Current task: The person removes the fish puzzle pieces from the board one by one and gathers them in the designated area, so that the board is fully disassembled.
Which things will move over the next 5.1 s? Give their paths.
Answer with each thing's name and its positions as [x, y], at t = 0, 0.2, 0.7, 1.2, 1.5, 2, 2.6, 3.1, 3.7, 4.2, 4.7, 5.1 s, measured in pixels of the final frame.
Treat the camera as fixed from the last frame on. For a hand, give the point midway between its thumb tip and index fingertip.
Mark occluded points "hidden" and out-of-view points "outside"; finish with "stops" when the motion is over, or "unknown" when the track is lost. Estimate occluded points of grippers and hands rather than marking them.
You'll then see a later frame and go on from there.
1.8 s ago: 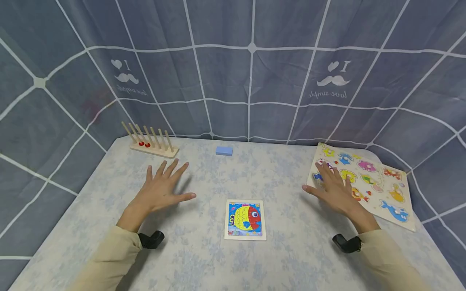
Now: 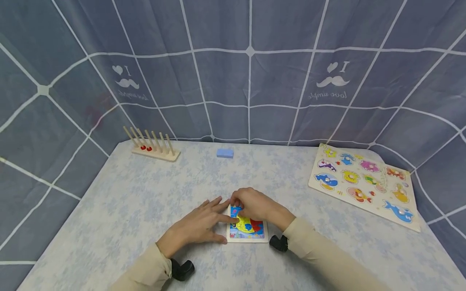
blue corner puzzle piece with yellow tip: [235, 211] [235, 211] [235, 211] [235, 210] [235, 210] [235, 210] [236, 209] [235, 209] [256, 207] [276, 209] stops
right hand: [232, 211] [233, 212] [232, 211] [232, 211] [232, 211] [233, 212] [234, 211] [230, 207] [252, 204] [271, 205] [272, 206] [270, 200]

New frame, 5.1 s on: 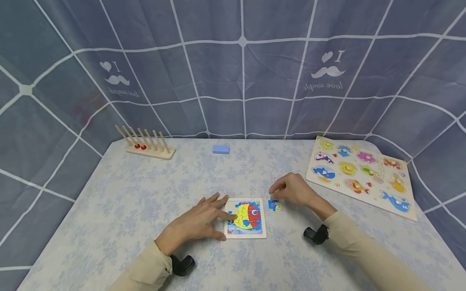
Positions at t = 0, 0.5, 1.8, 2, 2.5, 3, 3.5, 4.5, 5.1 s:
blue and yellow fish-back puzzle piece: [245, 205] [245, 205] [242, 206] [242, 204] [264, 205] [287, 205] [286, 205] hidden hidden
right hand: [268, 196] [237, 205] [236, 205] [239, 201] [260, 201] [283, 202] [284, 201] [257, 197] [250, 204]

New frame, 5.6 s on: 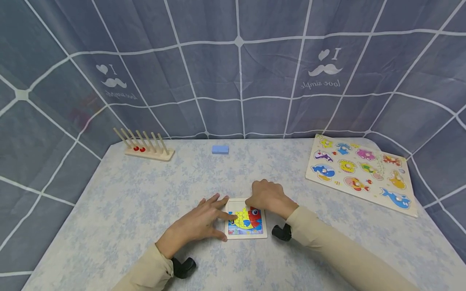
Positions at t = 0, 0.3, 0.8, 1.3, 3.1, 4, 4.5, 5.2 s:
blue and red fish-eye puzzle piece: [256, 211] [256, 209] [256, 209] [254, 208] [303, 204] stops
right hand: [250, 203] [253, 201] [249, 205] [250, 206] [302, 202] [251, 207] [234, 217] [234, 218]

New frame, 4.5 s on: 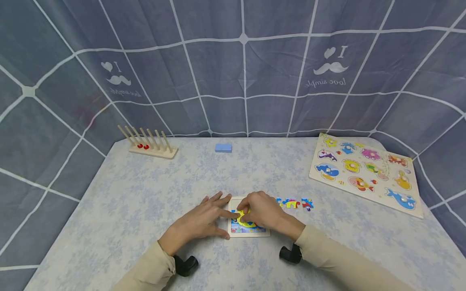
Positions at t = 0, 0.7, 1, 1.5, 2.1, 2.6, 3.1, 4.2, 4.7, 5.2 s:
blue and yellow fish-tail puzzle piece: [237, 219] [236, 218] [237, 216] [239, 222] [249, 212] [278, 215] stops
left hand: [231, 228] [235, 214] [236, 215] unknown
right hand: [237, 216] [237, 217] [237, 217] [235, 226] [244, 211] [273, 214] [275, 215] [261, 210] [248, 212] [248, 213]

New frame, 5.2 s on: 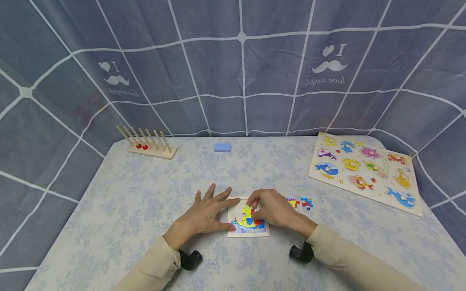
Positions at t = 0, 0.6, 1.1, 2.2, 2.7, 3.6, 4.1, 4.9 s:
yellow puzzle piece with blue fin: [248, 214] [248, 219] [247, 219] [291, 216] [292, 213] [290, 214] [290, 214] hidden
right hand: [248, 213] [246, 219] [243, 219] [287, 211] [289, 210] [292, 215] [291, 212] [258, 216]

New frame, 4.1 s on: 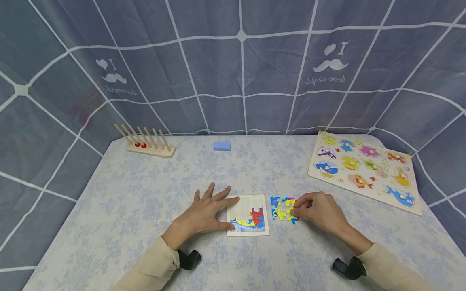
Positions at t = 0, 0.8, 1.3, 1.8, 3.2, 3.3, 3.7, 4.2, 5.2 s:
red fish-mouth puzzle piece: [258, 215] [258, 215] [258, 220] [257, 213] [307, 215] stops
right hand: [291, 211] [258, 216] [256, 223] [254, 212] [306, 213] [306, 214] [306, 214] [297, 209] [236, 224]

